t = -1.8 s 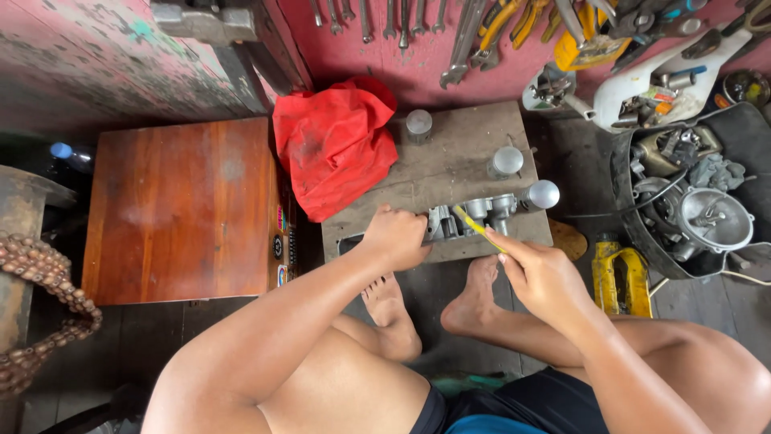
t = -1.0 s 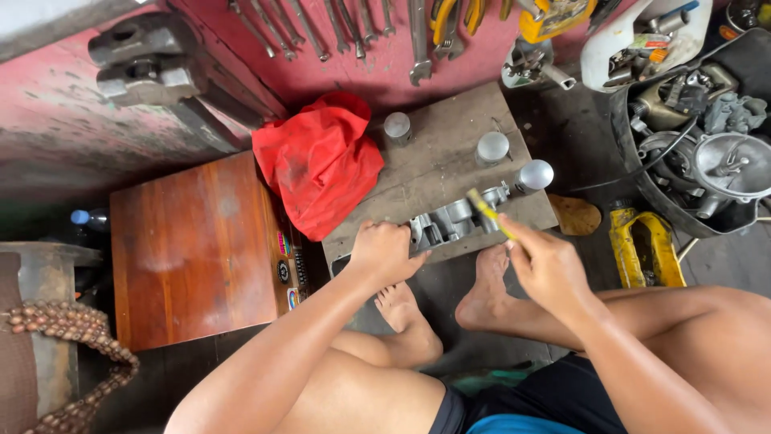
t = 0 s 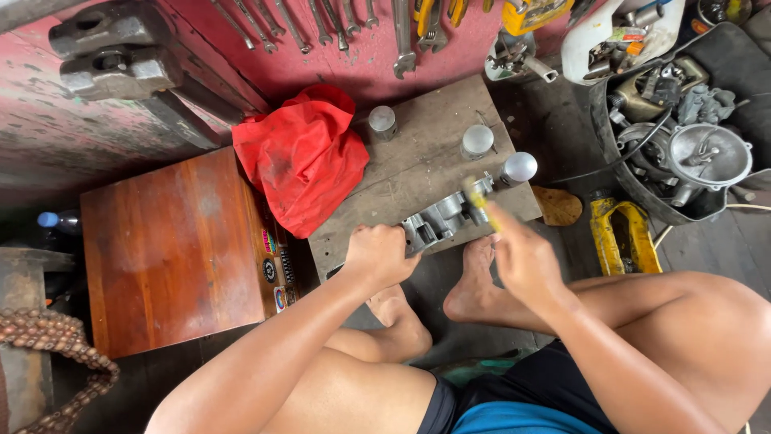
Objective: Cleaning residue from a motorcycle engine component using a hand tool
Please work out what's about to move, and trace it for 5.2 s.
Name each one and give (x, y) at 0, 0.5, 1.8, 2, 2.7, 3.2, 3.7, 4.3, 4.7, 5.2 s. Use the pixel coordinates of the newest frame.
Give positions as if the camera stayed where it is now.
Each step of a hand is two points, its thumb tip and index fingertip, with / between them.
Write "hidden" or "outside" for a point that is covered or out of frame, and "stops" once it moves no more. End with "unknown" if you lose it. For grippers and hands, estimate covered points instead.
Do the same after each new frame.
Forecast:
silver metal engine casing: (440, 218) (433, 213) (431, 210) (427, 212) (424, 205) (425, 206) (432, 210) stops
yellow-handled wire brush: (483, 205) (465, 196) (467, 205) (460, 198) (458, 211) (461, 212) (492, 212) (463, 193) (464, 199) (490, 206)
left hand: (416, 257)/(394, 251) (414, 250)/(391, 246) (407, 249)/(385, 246) (405, 245)/(383, 243) (396, 238)/(376, 235) (394, 237)/(377, 233) (401, 243)/(384, 238) stops
right hand: (497, 240)/(482, 209) (488, 230)/(470, 199) (488, 237)/(473, 208) (485, 229)/(469, 199) (486, 247)/(469, 217) (482, 244)/(469, 218) (510, 246)/(490, 213) (486, 225)/(467, 197) (487, 231)/(470, 203) (505, 235)/(500, 202)

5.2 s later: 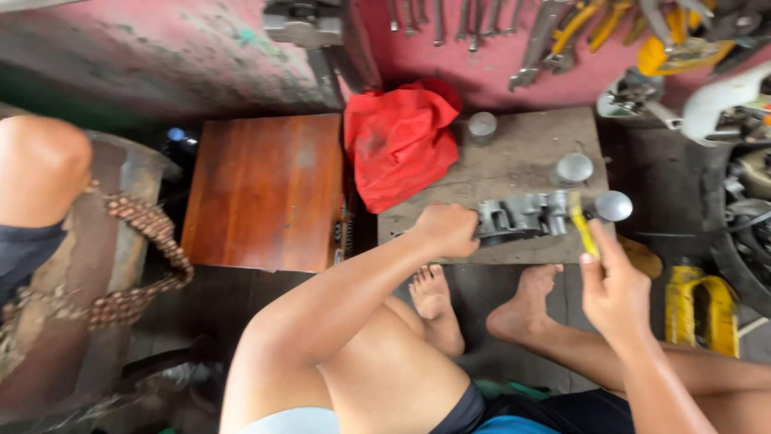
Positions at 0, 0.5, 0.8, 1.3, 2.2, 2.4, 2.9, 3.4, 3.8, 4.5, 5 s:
silver metal engine casing: (516, 217) (513, 219) (510, 219) (517, 239) (516, 223) (518, 221) (514, 219) (503, 223) stops
yellow-handled wire brush: (582, 225) (558, 229) (531, 222) (527, 230) (528, 219) (532, 225) (499, 226) (481, 231) (486, 221) stops
left hand: (476, 241)/(463, 231) (470, 248)/(462, 233) (460, 252)/(458, 236) (470, 272)/(471, 255) (473, 247)/(466, 231) (475, 245)/(469, 233) (467, 256)/(459, 234) (465, 263)/(465, 234) stops
right hand: (589, 257)/(594, 224) (567, 258)/(568, 226) (555, 249)/(547, 221) (567, 262)/(543, 229) (557, 229)/(532, 210) (563, 235)/(540, 221) (537, 247)/(510, 227) (514, 247)/(496, 230) (521, 240)/(495, 228) stops

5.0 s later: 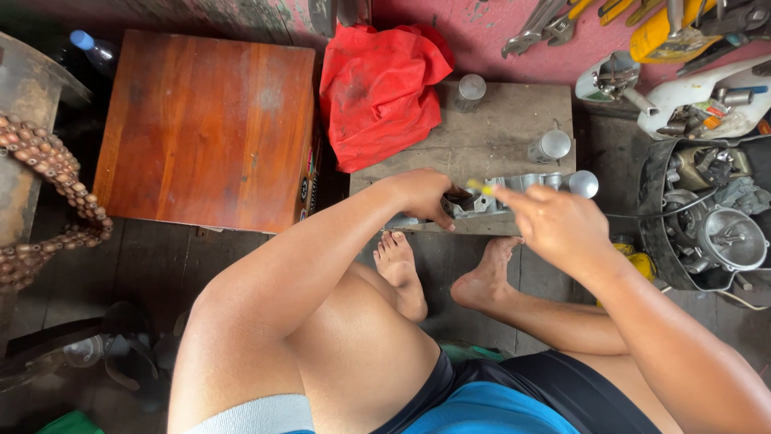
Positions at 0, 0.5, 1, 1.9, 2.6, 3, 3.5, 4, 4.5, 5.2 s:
yellow-handled wire brush: (485, 189) (489, 196) (497, 185) (493, 208) (486, 207) (481, 214) (483, 216) (483, 214) (485, 208) (487, 206)
left hand: (455, 232)/(457, 202) (458, 232)/(455, 203) (461, 230)/(457, 200) (448, 229)/(458, 195) (450, 238)/(446, 207) stops
right hand: (522, 207)/(496, 192) (526, 208)/(499, 190) (531, 212)/(505, 192) (530, 228)/(505, 203) (528, 222)/(504, 201) (524, 229)/(500, 207) (526, 231)/(502, 211) (526, 228)/(499, 207) stops

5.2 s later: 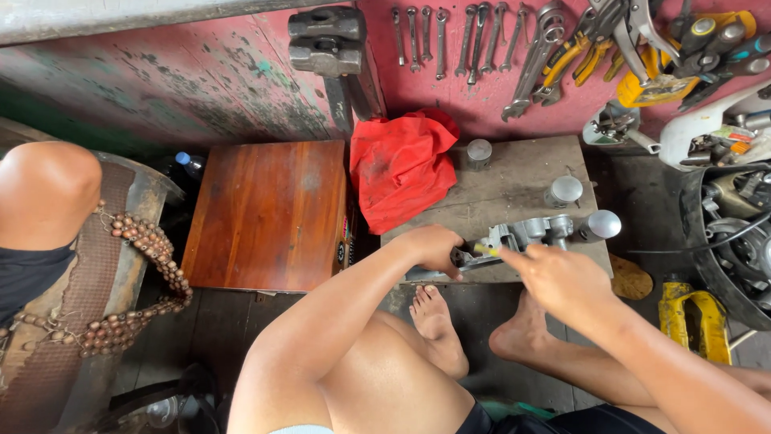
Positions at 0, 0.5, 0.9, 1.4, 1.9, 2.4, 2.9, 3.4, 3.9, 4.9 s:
yellow-handled wire brush: (490, 251) (490, 255) (494, 244) (492, 248) (493, 247) (488, 251) (490, 253) (488, 256) (490, 248) (520, 230)
right hand: (531, 265)/(504, 247) (530, 267)/(504, 249) (529, 260)/(508, 247) (528, 263)/(505, 248) (528, 263)/(507, 247) (526, 266)/(504, 252) (528, 264)/(505, 250) (526, 264)/(501, 250) (525, 257)/(504, 246) (546, 251)/(530, 229)

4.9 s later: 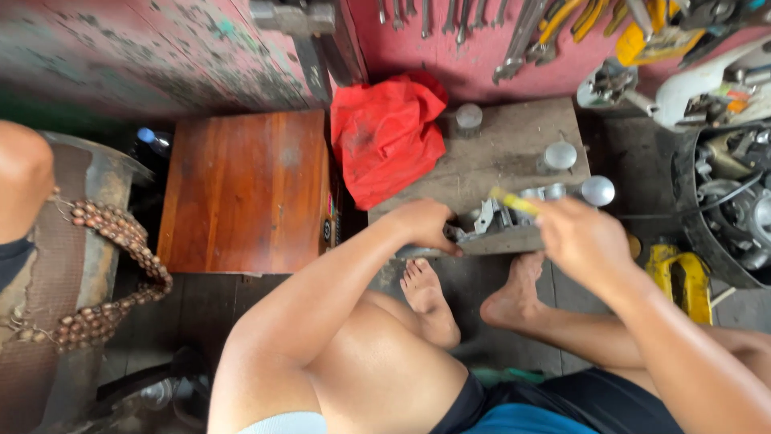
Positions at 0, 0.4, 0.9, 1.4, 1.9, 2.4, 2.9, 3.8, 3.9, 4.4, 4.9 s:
silver metal engine casing: (504, 213) (506, 211) (500, 221) (493, 210) (499, 219) (512, 167) (506, 170) (522, 173) stops
yellow-handled wire brush: (516, 203) (492, 218) (477, 235) (528, 229) (562, 230) (566, 168) (504, 186) (515, 206) (504, 217) (500, 211) (507, 215)
left hand: (461, 256)/(450, 231) (468, 261)/(454, 230) (443, 262)/(452, 221) (442, 243)/(440, 211) (446, 252)/(446, 229) (486, 230)/(470, 204) (492, 225)/(475, 203) (503, 238)/(483, 198) (506, 240)/(487, 200) (506, 239)/(482, 195) (502, 236)/(479, 195)
right hand: (543, 223)/(526, 201) (527, 235)/(505, 220) (509, 255)/(484, 231) (527, 251)/(532, 220) (542, 218)/(554, 215) (562, 193)/(563, 165) (519, 219)/(504, 199) (532, 242)/(511, 219) (535, 243)/(510, 220) (514, 249)/(496, 224) (528, 246)/(512, 222)

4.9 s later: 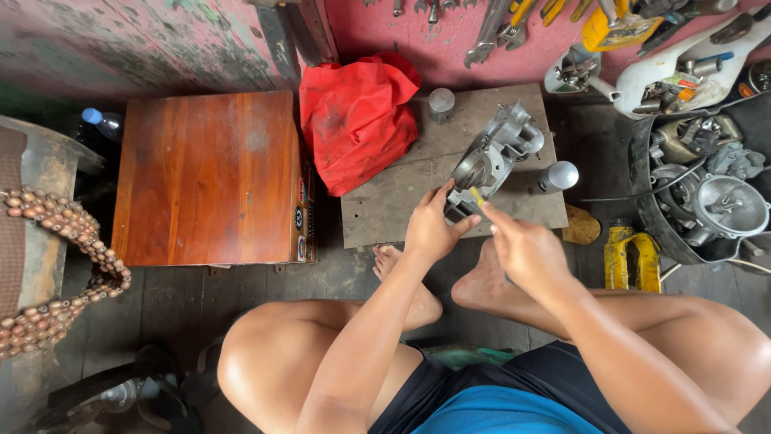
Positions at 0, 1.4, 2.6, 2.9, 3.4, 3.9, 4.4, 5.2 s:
yellow-handled wire brush: (479, 200) (488, 201) (478, 195) (464, 199) (459, 201) (454, 193) (440, 198) (462, 197)
left hand: (474, 221)/(451, 180) (474, 218)/(453, 181) (473, 220)/(448, 184) (473, 221)/(447, 184) (473, 222)/(448, 185) (470, 216)/(446, 187) (460, 214)/(440, 182) (473, 223)/(451, 186)
right hand: (500, 230)/(484, 206) (505, 225)/(491, 201) (496, 227)/(480, 207) (485, 229)/(467, 210) (479, 229)/(462, 209) (478, 227)/(459, 207) (465, 231)/(449, 210) (481, 226)/(464, 205)

